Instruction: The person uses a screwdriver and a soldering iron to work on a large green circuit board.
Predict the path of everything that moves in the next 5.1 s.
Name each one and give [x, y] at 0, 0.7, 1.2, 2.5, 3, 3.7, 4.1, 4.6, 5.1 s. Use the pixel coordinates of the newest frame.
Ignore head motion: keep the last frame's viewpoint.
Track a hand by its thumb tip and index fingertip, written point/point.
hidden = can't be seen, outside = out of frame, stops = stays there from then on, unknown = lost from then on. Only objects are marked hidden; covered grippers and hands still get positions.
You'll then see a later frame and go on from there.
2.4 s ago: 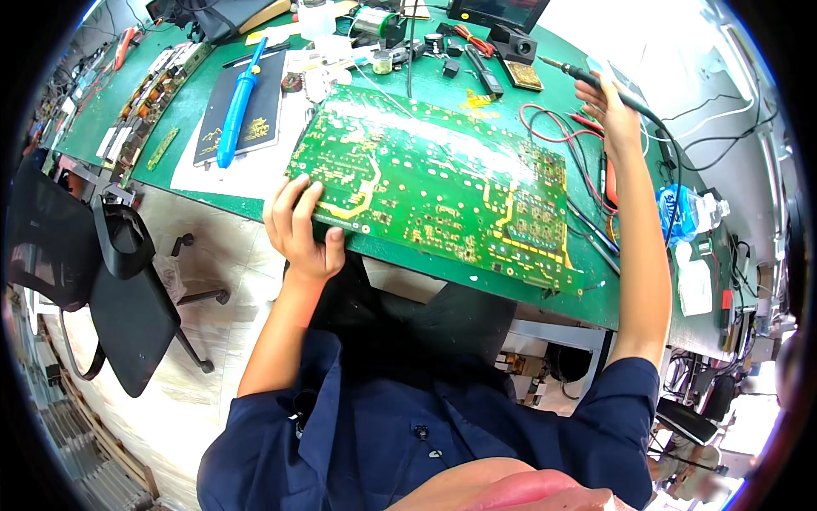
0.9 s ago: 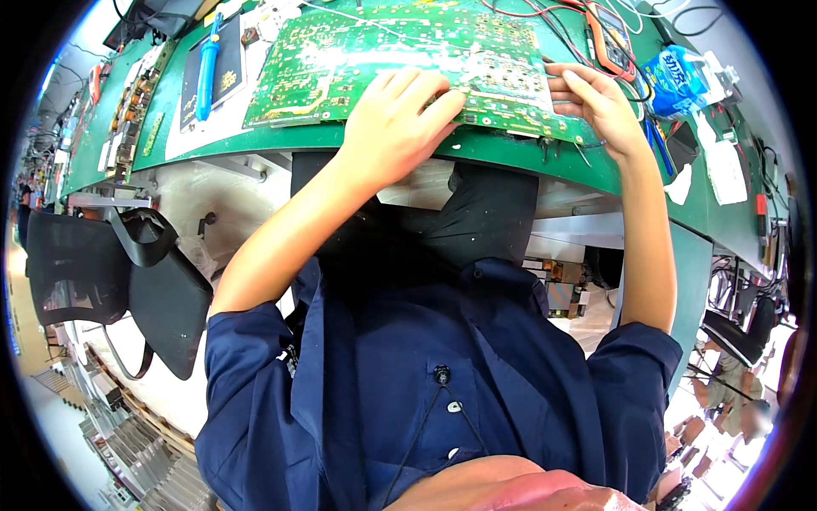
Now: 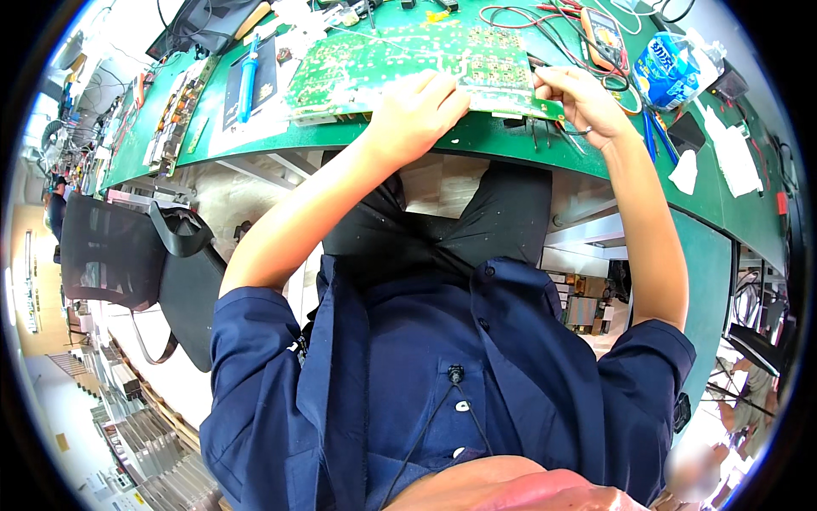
large green circuit board: [415, 70] [416, 41] [444, 35] [459, 7] [459, 8] [444, 14] [449, 15] [438, 23] [447, 18]
orange-handled screwdriver: [563, 129] [541, 108] [541, 102] [560, 106] [594, 95] [570, 55] [548, 16] outside outside
left hand: [453, 110]/[460, 98] [442, 2]/outside outside outside outside outside outside outside outside
right hand: [540, 68]/[531, 84] [512, 67]/[515, 71] [523, 63]/[524, 70] [560, 106]/[553, 89] [603, 104]/[593, 91] [550, 61]/[551, 34] [535, 14]/outside [499, 1]/outside outside

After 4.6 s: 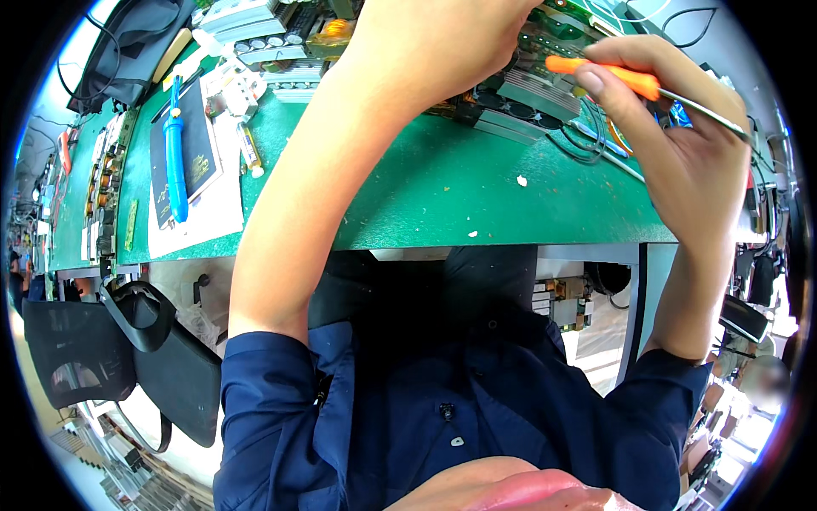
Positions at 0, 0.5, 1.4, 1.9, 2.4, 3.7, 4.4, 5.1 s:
large green circuit board: [466, 77] [488, 76] [504, 59] [442, 31] [442, 49] [490, 69] [494, 76] [494, 74]
orange-handled screwdriver: [608, 77] [589, 39] [560, 11] [572, 28] [731, 91] [610, 57] [583, 29] [567, 30]
right hand: [593, 81]/[602, 68] [556, 41]/[586, 44] outside [593, 33]/[591, 6] unknown

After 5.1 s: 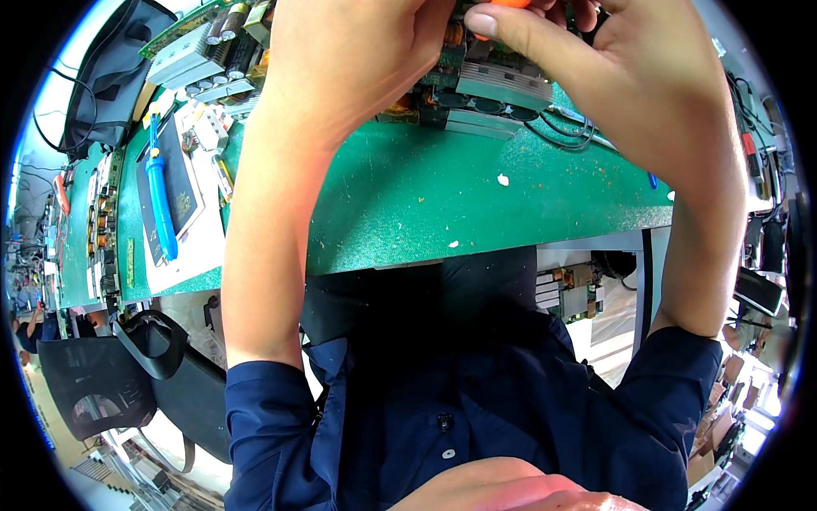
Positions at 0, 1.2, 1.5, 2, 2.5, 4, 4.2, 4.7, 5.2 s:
orange-handled screwdriver: [506, 5] [499, 15] outside [494, 9] [486, 13] outside [481, 1] [478, 4] [474, 13]
right hand: [505, 20]/outside [503, 30]/outside [503, 21]/[521, 10] outside outside outside outside outside outside

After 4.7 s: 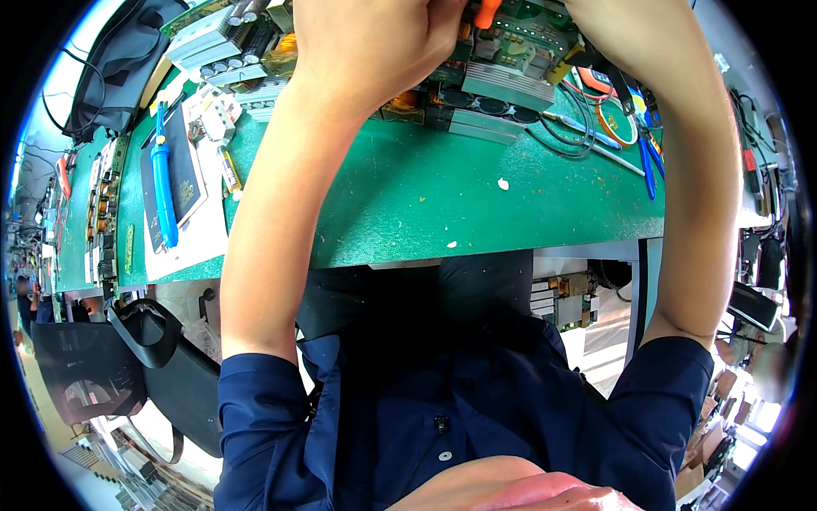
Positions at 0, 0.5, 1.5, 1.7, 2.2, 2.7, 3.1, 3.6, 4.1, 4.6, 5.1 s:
orange-handled screwdriver: [489, 10] [485, 19] [499, 21] [495, 25] [497, 35] [497, 28] [487, 22] [493, 7] [491, 9] [494, 20] [580, 48]
right hand: outside outside outside outside [503, 26]/[534, 44] outside/[542, 13] outside outside outside outside/[557, 10] [637, 36]/[615, 25]

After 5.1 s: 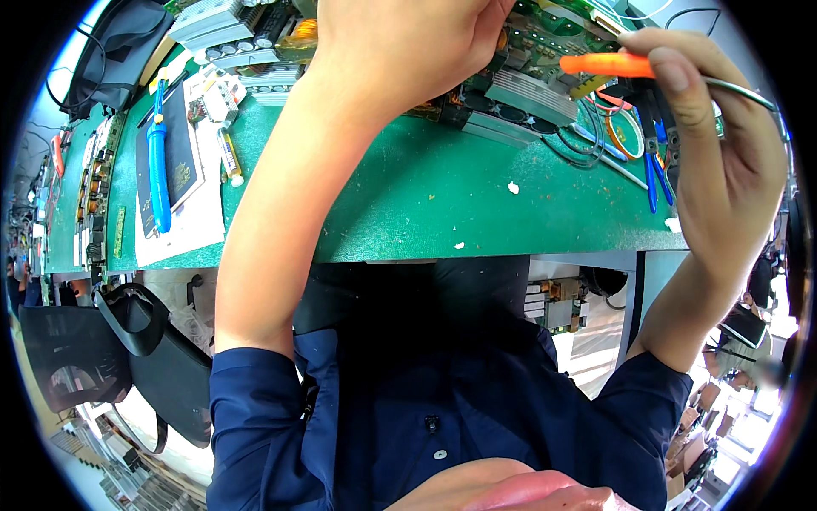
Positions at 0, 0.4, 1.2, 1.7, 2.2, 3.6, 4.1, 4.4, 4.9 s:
large green circuit board: [466, 79] [470, 81] [475, 79] [474, 81] [470, 83] [477, 83] stops
orange-handled screwdriver: [613, 65] [608, 46] [592, 30] [602, 50] [719, 201] [607, 160] [605, 161] [609, 157] [611, 157]
right hand: [671, 64]/[648, 48] [667, 41]/[644, 26] [673, 16]/[642, 3] [669, 63]/[631, 40] [782, 219]/[753, 175] [555, 122]/[569, 101] [554, 127]/[566, 100] [558, 117]/[572, 93] [560, 119]/[574, 97]

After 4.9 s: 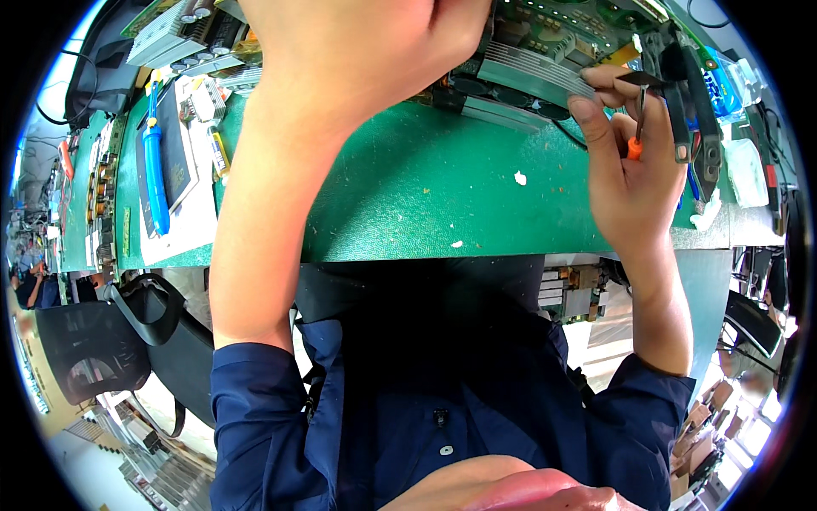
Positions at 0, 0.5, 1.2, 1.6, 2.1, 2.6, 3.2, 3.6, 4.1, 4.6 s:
large green circuit board: [466, 66] [469, 69] [473, 69] [475, 65] [476, 63] [476, 64] [473, 61] [476, 63] [475, 49] [475, 47]
orange-handled screwdriver: [634, 149] [634, 153] [637, 154] [637, 156] [635, 160] [631, 156] [627, 162] [634, 156] [625, 167] [627, 163]
right hand: [574, 101]/[590, 75] [577, 103]/[589, 79] [580, 105]/[592, 80] [580, 109]/[592, 80] [577, 111]/[594, 84] [568, 118]/[580, 87] [568, 123]/[579, 93] [573, 123]/[583, 93] [566, 129]/[583, 109] [571, 129]/[582, 99]

